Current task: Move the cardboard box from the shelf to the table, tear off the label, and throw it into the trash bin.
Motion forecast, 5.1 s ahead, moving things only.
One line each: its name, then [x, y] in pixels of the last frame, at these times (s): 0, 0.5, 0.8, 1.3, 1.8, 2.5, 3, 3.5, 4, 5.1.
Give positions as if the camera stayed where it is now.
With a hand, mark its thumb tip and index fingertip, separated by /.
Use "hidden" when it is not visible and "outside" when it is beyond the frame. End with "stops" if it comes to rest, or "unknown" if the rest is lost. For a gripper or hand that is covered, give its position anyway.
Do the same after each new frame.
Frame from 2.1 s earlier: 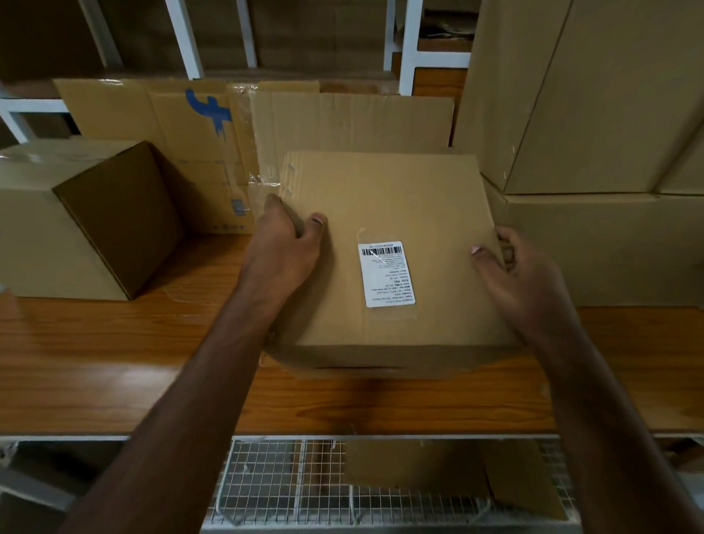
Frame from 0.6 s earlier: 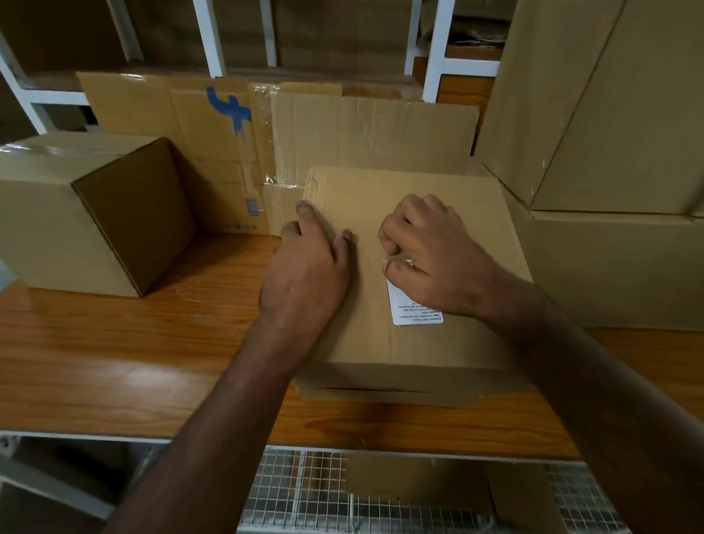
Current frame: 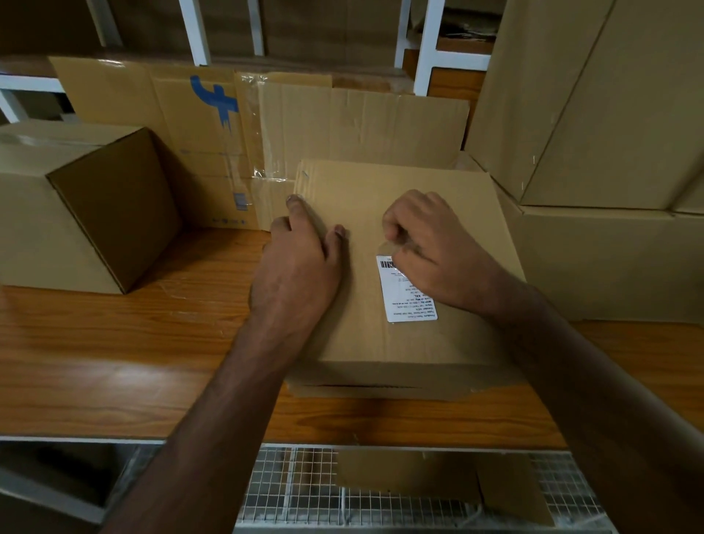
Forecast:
white barcode label: [406, 292] [405, 289] [405, 284] [405, 285] [411, 273] [421, 270] [496, 331] [519, 364] [476, 336] [469, 329]
left hand: [338, 220]/[291, 187] [337, 220]/[292, 187] [338, 219]/[295, 190] [336, 219]/[295, 190] [338, 214]/[303, 195] [340, 215]/[304, 198] [336, 216]/[297, 193] [341, 215]/[303, 189] [345, 211]/[310, 189] [344, 208]/[319, 204]
right hand: [400, 247]/[389, 238] [391, 241]/[384, 242] [404, 244]/[392, 240] [403, 249]/[389, 244] [414, 245]/[402, 233] [433, 235]/[428, 237] [459, 254]/[454, 292] [439, 306]/[395, 279] [425, 272]/[392, 249] [431, 262]/[406, 240]

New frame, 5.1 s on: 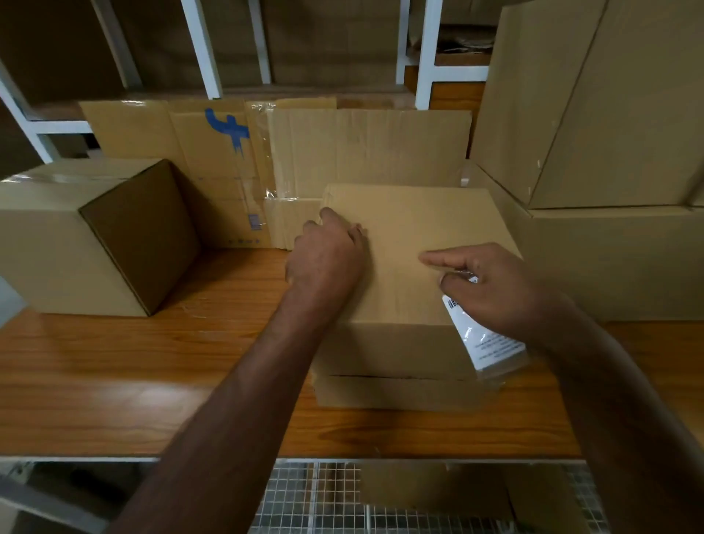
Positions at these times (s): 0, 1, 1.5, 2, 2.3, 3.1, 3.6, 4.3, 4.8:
plain taped cardboard box: [411, 295] [396, 308] stops
white barcode label: [484, 335] [465, 247] [647, 292] outside outside outside hidden hidden hidden
left hand: [353, 222]/[329, 220] [400, 206]/[398, 212] [551, 251]/[545, 252] outside outside outside outside outside [614, 309]/[594, 276]
right hand: [441, 270]/[415, 250] [482, 219]/[470, 222] [703, 264]/[663, 264] outside outside outside outside outside [639, 332]/[635, 308]

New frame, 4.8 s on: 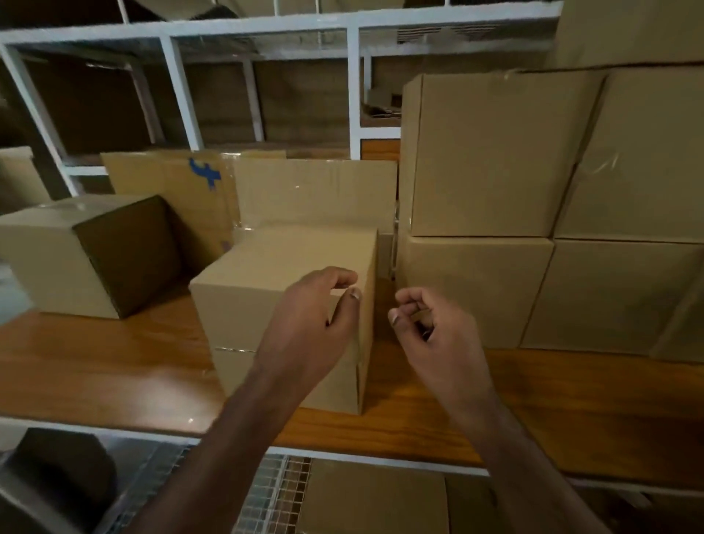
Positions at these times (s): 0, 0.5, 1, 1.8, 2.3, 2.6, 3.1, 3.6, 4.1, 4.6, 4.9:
plain taped cardboard box: [284, 308] [288, 304] [259, 286] [203, 267] [209, 268] [213, 268] [201, 268] stops
plain taped cardboard box: [495, 154] [495, 154] [495, 154] [495, 154] [495, 154] [495, 154] [495, 154] [495, 154] [495, 154] [495, 154] [482, 163]
left hand: [356, 289]/[359, 268] [306, 294]/[310, 270] [267, 263]/[268, 249] [162, 241]/[167, 228] [154, 239]/[160, 223] [151, 239]/[158, 221] [159, 227]/[172, 214] [280, 225]/[291, 218] [402, 204]/[399, 186] [423, 197]/[404, 182] [402, 194]/[388, 179]
right hand: [391, 312]/[393, 294] [329, 304]/[341, 272] [290, 282]/[296, 249] [184, 254]/[195, 228] [180, 250]/[189, 224] [176, 249]/[185, 223] [199, 235]/[210, 213] [315, 233]/[323, 225] [490, 235]/[496, 220] [507, 214]/[524, 191] [504, 215]/[523, 193]

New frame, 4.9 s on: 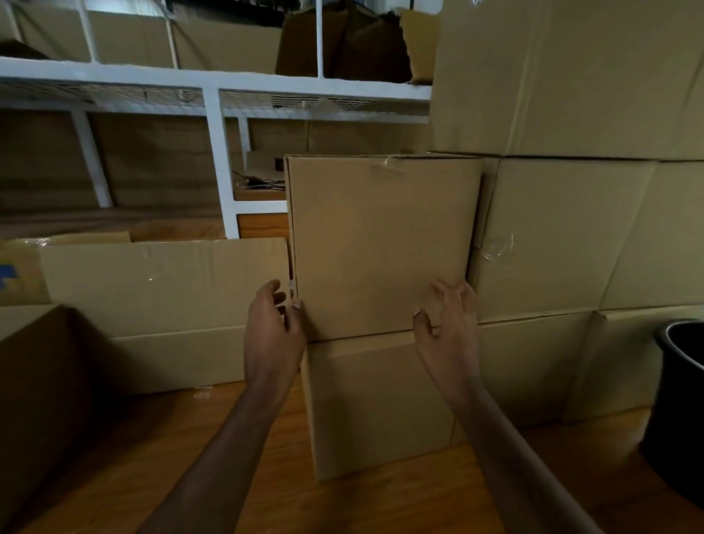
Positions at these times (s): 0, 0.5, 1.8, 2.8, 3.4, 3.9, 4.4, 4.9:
plain taped cardboard box: [383, 247] [360, 249] [193, 303] [266, 439] [257, 458] [262, 456] [257, 384] [250, 446]
left hand: [294, 297]/[274, 276] [284, 300]/[276, 285] outside outside outside outside outside outside
right hand: [418, 311]/[433, 284] [427, 305]/[455, 281] [100, 456]/[200, 381] outside outside outside outside/[284, 482] outside

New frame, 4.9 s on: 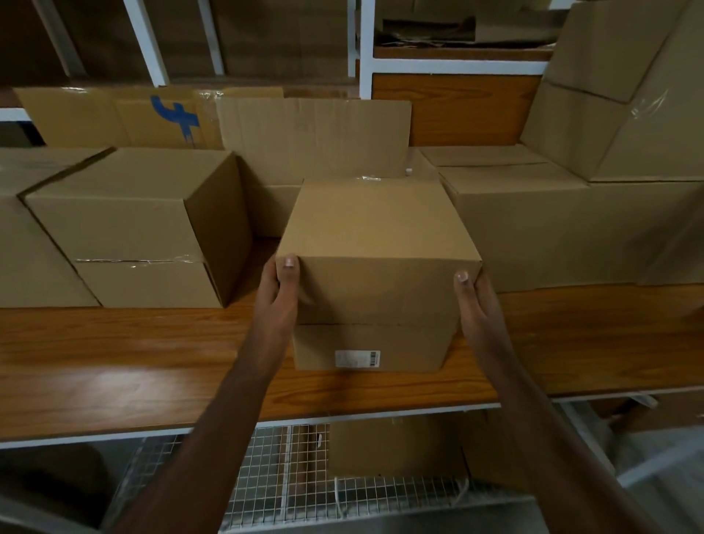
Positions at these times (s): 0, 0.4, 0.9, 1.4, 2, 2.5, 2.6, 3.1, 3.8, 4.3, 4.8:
plain taped cardboard box: [377, 273] [379, 273] [377, 257] [373, 273] stops
white barcode label: [357, 359] [357, 359] [357, 359] [357, 359] [357, 359] [333, 250] [340, 246] [340, 248] [342, 245] [348, 244] [347, 241]
left hand: [290, 260]/[292, 248] [306, 288]/[293, 278] [286, 225]/[280, 220] [285, 212]/[292, 223] [284, 212]/[294, 222] [284, 212]/[293, 220] [285, 211]/[292, 219] [284, 210]/[288, 218] stops
right hand: [458, 274]/[448, 274] [432, 309]/[444, 294] [450, 244]/[451, 249] [445, 224]/[463, 215] [315, 236]/[300, 225] [315, 232]/[316, 235] [319, 231]/[317, 228] [326, 232]/[320, 237] [338, 235]/[324, 236] [337, 236]/[319, 203] [335, 234]/[321, 214]

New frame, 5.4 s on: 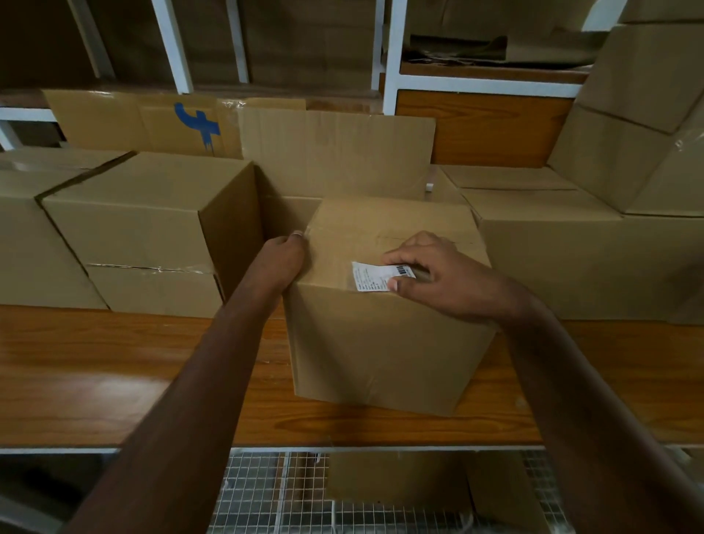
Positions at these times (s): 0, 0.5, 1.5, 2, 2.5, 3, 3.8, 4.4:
white barcode label: [382, 276] [379, 277] [401, 252] [403, 246] [416, 242] [442, 262] [367, 364] [402, 370]
left hand: [298, 229]/[302, 241] [298, 228]/[302, 241] [299, 228]/[302, 241] [301, 226]/[303, 241] [297, 230]/[301, 242] [314, 226]/[306, 225] [327, 261]/[310, 224] [329, 263]/[312, 224]
right hand: [389, 280]/[385, 271] [384, 283]/[352, 261] [406, 253]/[401, 254] [412, 245]/[406, 242] [426, 238]/[416, 232] [447, 250]/[432, 259] [379, 339]/[380, 300] [412, 347]/[410, 314]

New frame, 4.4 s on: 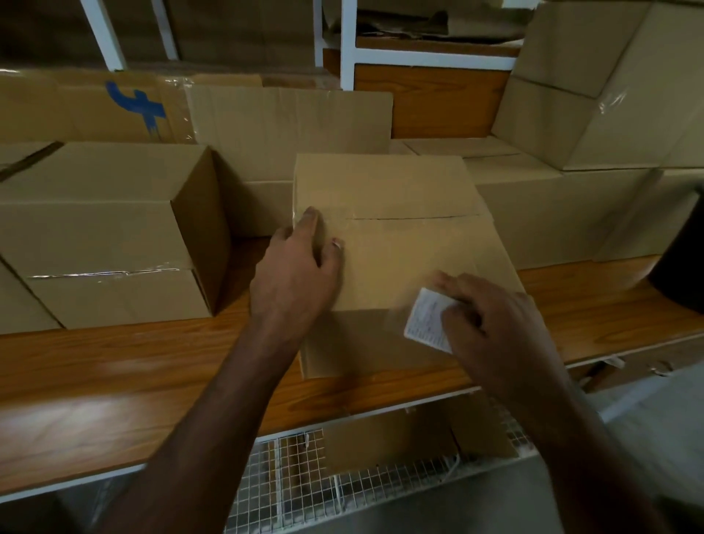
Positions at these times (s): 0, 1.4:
plain taped cardboard box: [398, 262] [422, 272]
white barcode label: [431, 320] [602, 229]
left hand: [339, 235]/[311, 200] [529, 197]/[521, 204]
right hand: [439, 298]/[428, 270] [613, 239]/[600, 228]

